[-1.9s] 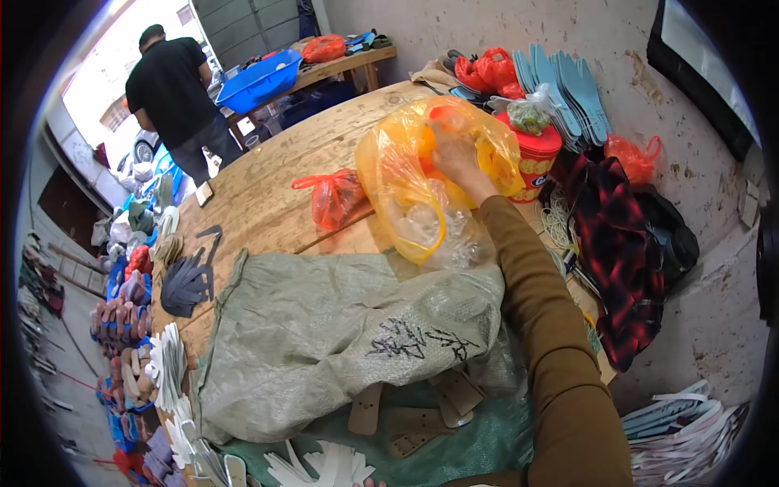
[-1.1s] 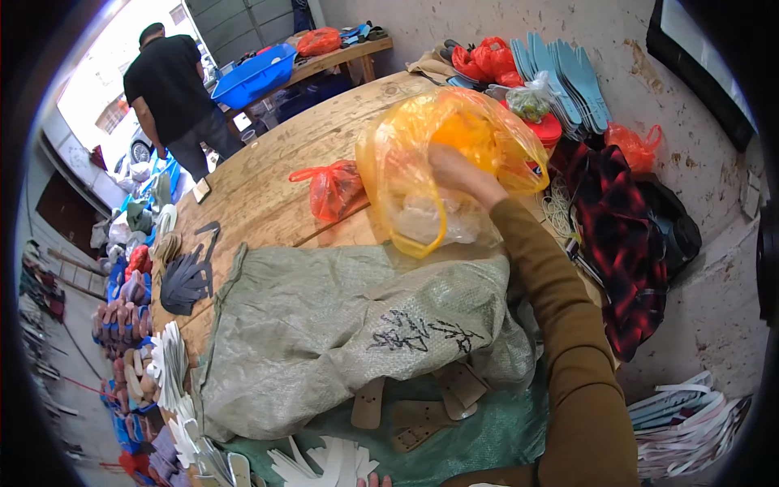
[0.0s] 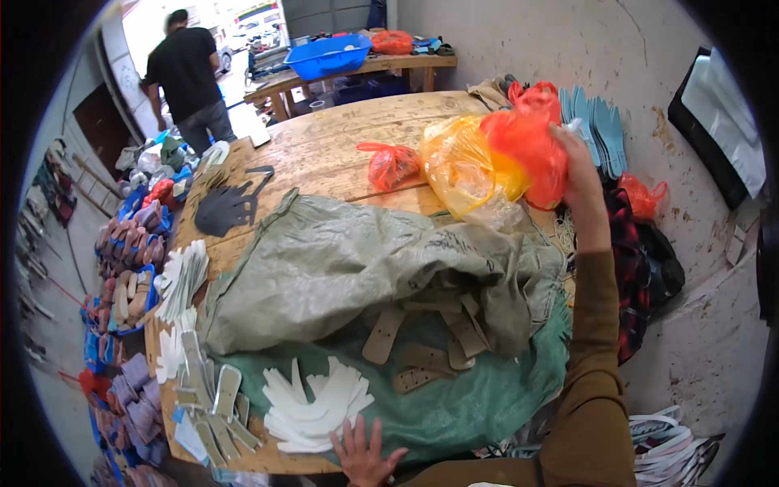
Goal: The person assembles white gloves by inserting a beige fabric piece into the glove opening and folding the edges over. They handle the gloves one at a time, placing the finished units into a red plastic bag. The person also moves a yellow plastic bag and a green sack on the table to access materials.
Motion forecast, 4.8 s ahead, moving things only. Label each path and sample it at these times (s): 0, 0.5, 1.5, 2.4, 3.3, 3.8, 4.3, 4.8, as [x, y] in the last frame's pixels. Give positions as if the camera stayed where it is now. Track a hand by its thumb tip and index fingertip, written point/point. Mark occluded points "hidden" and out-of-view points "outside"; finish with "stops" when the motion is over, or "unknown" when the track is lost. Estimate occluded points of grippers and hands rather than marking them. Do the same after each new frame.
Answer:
red plastic bag: [526, 149] [333, 463] outside outside outside outside outside outside
olive piece with white edging: [226, 392] [226, 392] [226, 392] [226, 392] [213, 387] [199, 406] outside outside
left hand: [406, 449]/[375, 424] [298, 483]/[282, 453] outside outside outside outside outside outside
right hand: [553, 123]/[545, 129] [344, 459]/[337, 457] outside/[323, 486] outside [218, 376]/[197, 374] [210, 421]/[198, 404] [254, 442]/[232, 435] [232, 431]/[221, 420]

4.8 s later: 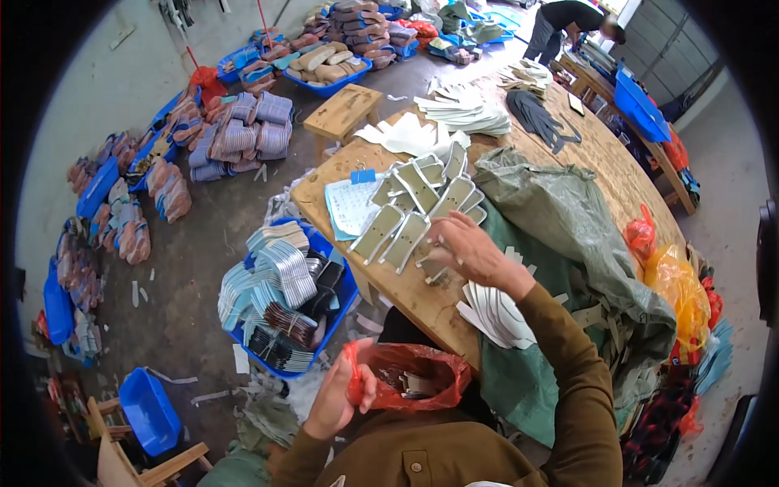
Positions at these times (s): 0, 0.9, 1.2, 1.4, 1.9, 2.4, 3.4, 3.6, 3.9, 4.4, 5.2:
red plastic bag: [410, 376] [410, 378] [410, 383] [408, 384] [402, 374] [402, 370] [396, 369] [397, 370] [390, 376] [397, 372] [395, 368]
olive piece with white edging: [436, 256] [413, 385] [411, 390] hidden hidden hidden hidden hidden hidden hidden hidden
olive piece with white edging: [452, 198] [461, 220] [485, 270] [382, 358] [416, 383] [415, 379] hidden hidden hidden hidden hidden
olive piece with white edging: hidden hidden [457, 239] [457, 239] [457, 239] [448, 218] [385, 366] [386, 368] hidden hidden hidden
olive piece with white edging: [450, 255] [450, 255] [450, 255] [450, 255] [450, 255] [450, 255] [438, 249] [443, 236] [389, 352] [394, 378] hidden
olive piece with white edging: [376, 233] [376, 233] [376, 233] [376, 233] [376, 233] [376, 233] [376, 233] [376, 233] [376, 233] [368, 240] [385, 370]
olive piece with white edging: [405, 241] [405, 241] [405, 241] [405, 241] [405, 241] [405, 241] [405, 241] [405, 241] [405, 241] [394, 250] [390, 377]
left hand: [338, 357]/[369, 342] [354, 362]/[372, 340] [346, 363]/[371, 342] [334, 357]/[373, 343] [334, 352]/[365, 338] [340, 348]/[366, 335] [338, 353]/[368, 336] [342, 352]/[370, 337] [320, 345]/[365, 333] [339, 351]/[374, 339] [323, 343]/[370, 332]
right hand: [438, 253]/[441, 235] [467, 215]/[471, 204] [496, 254]/[497, 241] [397, 385]/[385, 363] [476, 243]/[466, 212] [475, 226]/[460, 207] [451, 265]/[447, 231] [457, 244]/[457, 237] [407, 372]/[399, 345] [406, 240]/[376, 223] [401, 388]/[394, 360]

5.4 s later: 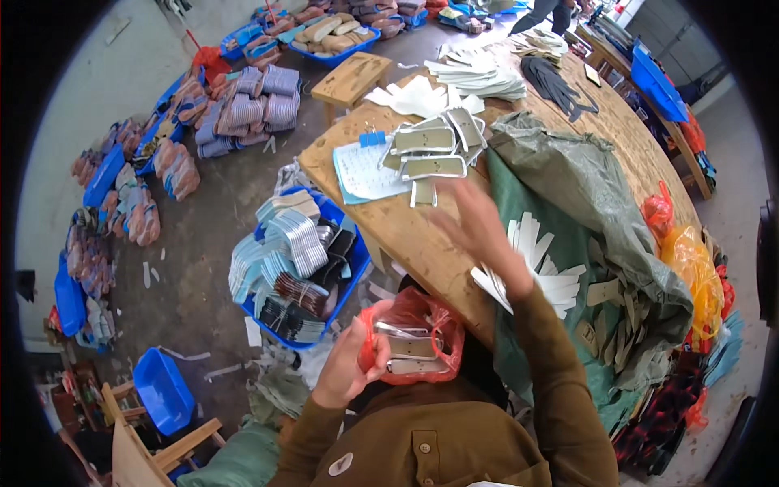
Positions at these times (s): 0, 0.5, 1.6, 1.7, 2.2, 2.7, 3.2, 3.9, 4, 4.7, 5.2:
red plastic bag: [414, 338] [415, 338] [417, 337] [418, 337] [417, 334] [414, 341] [420, 340] [416, 346] [415, 343] [413, 340] [401, 352]
olive piece with white edging: [433, 167] [429, 174] [406, 338] [407, 337] hidden hidden hidden hidden hidden hidden hidden
olive piece with white edging: [424, 140] [424, 140] [424, 140] [424, 140] [435, 127] [409, 325] [417, 326] hidden hidden hidden hidden
olive piece with white edging: [465, 128] [465, 128] [465, 128] [465, 128] [465, 128] [465, 128] [479, 178] [381, 342] [370, 337] [378, 294] hidden
olive piece with white edging: [424, 191] [424, 191] [424, 191] [424, 191] [424, 191] [424, 191] [424, 191] [424, 191] [424, 191] [422, 147] [397, 310]
olive piece with white edging: hidden hidden [436, 143] [436, 143] [436, 143] [436, 143] [436, 143] [436, 143] [436, 143] [425, 136] [399, 303]
left hand: [348, 314]/[388, 303] [355, 312]/[386, 299] [363, 307]/[392, 296] [365, 307]/[394, 296] [365, 302]/[393, 290] [342, 306]/[387, 298] [371, 313]/[400, 301] [347, 318]/[388, 310] [352, 320]/[386, 310] [350, 316]/[379, 301] [330, 312]/[373, 299]
right hand: [426, 222]/[433, 183] [448, 191]/[448, 166] [463, 119]/[477, 100] [468, 114]/[474, 105] [440, 137]/[449, 123] [433, 275]/[435, 260] [460, 150]/[486, 134] [395, 346]/[373, 325] [391, 332]/[374, 318] [446, 140]/[431, 118] [413, 334]/[415, 301]

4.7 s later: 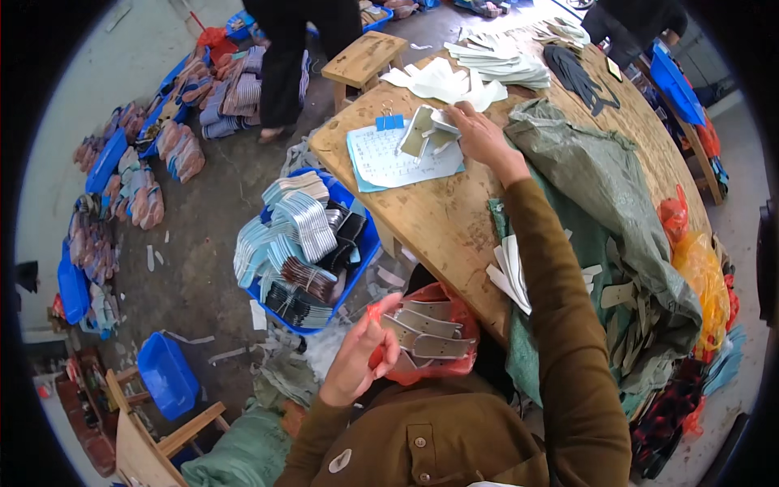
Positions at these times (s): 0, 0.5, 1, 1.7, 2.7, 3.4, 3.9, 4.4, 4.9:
red plastic bag: [427, 336] [411, 347] [431, 343] [426, 347] [488, 398] [519, 400] stops
white V-shaped strip: [552, 279] [552, 279] [552, 279] [552, 279] [552, 279] [545, 279] [558, 326] [551, 334] [549, 345]
olive fabric piece: hidden hidden hidden hidden hidden hidden [636, 351] [624, 330] [609, 368]
olive piece with white edging: [443, 134] [413, 306] [434, 338] hidden hidden hidden hidden hidden hidden
olive piece with white edging: [446, 122] [417, 299] [436, 329] hidden hidden hidden hidden hidden hidden
olive piece with white edging: [416, 131] [416, 131] [420, 137] [429, 339] [476, 397] [505, 396] hidden hidden hidden
left hand: [368, 317]/[396, 297] [346, 310]/[389, 294] [373, 325]/[401, 305] [356, 322]/[397, 307] [458, 387]/[470, 362] [510, 339]/[509, 316] [553, 332]/[556, 338] [548, 331]/[555, 319] [541, 323]/[558, 324]
right hand: [468, 128]/[453, 104] [429, 331]/[432, 297] [434, 130]/[415, 115] [458, 323]/[460, 298] [525, 440]/[531, 443] [548, 288]/[551, 279] [563, 355]/[574, 344] [612, 332]/[631, 313] [604, 379]/[609, 384]

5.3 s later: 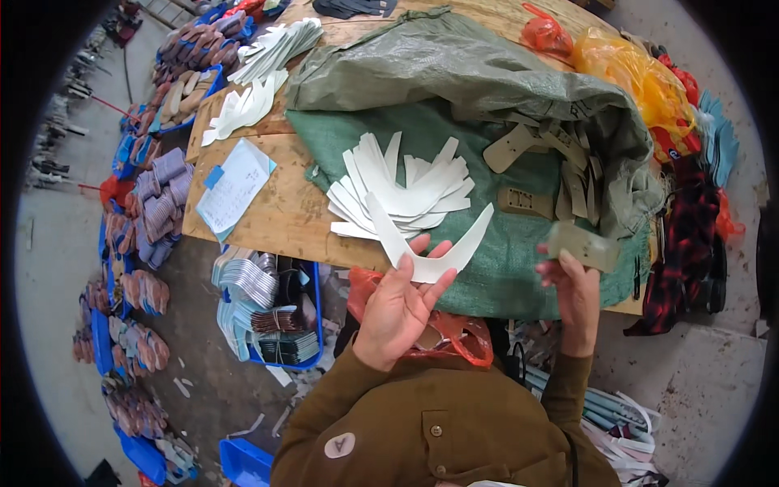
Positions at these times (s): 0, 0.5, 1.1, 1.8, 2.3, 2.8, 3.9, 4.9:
white V-shaped strip: [428, 267] [421, 280] [423, 280] [426, 269] [435, 268] [420, 266] [419, 264] [413, 321]
olive fabric piece: [582, 246] [466, 263] [460, 264] [449, 295] [449, 291] [432, 288] [425, 274] [422, 293]
left hand: [401, 255]/[425, 239] [406, 264]/[437, 252] [408, 263]/[438, 252] [399, 255]/[410, 250] [413, 283]/[421, 271] [364, 264]/[369, 260] [389, 273]/[393, 264] [429, 242]/[434, 246]
right hand: [563, 253]/[552, 245] [457, 287]/[449, 259] [453, 286]/[443, 256] [451, 305]/[450, 277] [451, 298]/[446, 275] [440, 292]/[438, 274] [434, 290]/[439, 283] [425, 318]/[429, 295]

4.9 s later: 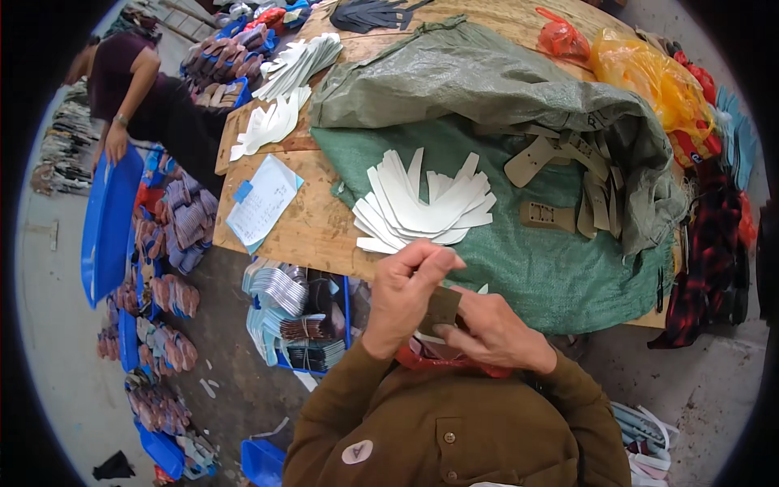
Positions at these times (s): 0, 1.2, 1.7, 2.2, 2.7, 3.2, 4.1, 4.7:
white V-shaped strip: [432, 335] [441, 271] [436, 268] [456, 270] [444, 314] [453, 340] [496, 360] [504, 259]
olive fabric piece: [439, 309] [438, 315] [443, 302] [455, 281] [442, 275] [455, 308] [469, 341] [480, 288]
left hand: [448, 260]/[454, 264] [435, 298]/[440, 279] [439, 284]/[445, 261] [437, 275]/[454, 246] [450, 280]/[452, 257] [456, 268]/[451, 272] [456, 342]/[441, 335] [470, 301]/[467, 304]
right hand: [444, 332]/[449, 310] [454, 266]/[445, 265] [454, 267]/[447, 263] [481, 263]/[461, 260] [466, 270]/[451, 266] [469, 247]/[470, 270] [471, 331]/[472, 318] [514, 253]/[502, 268]

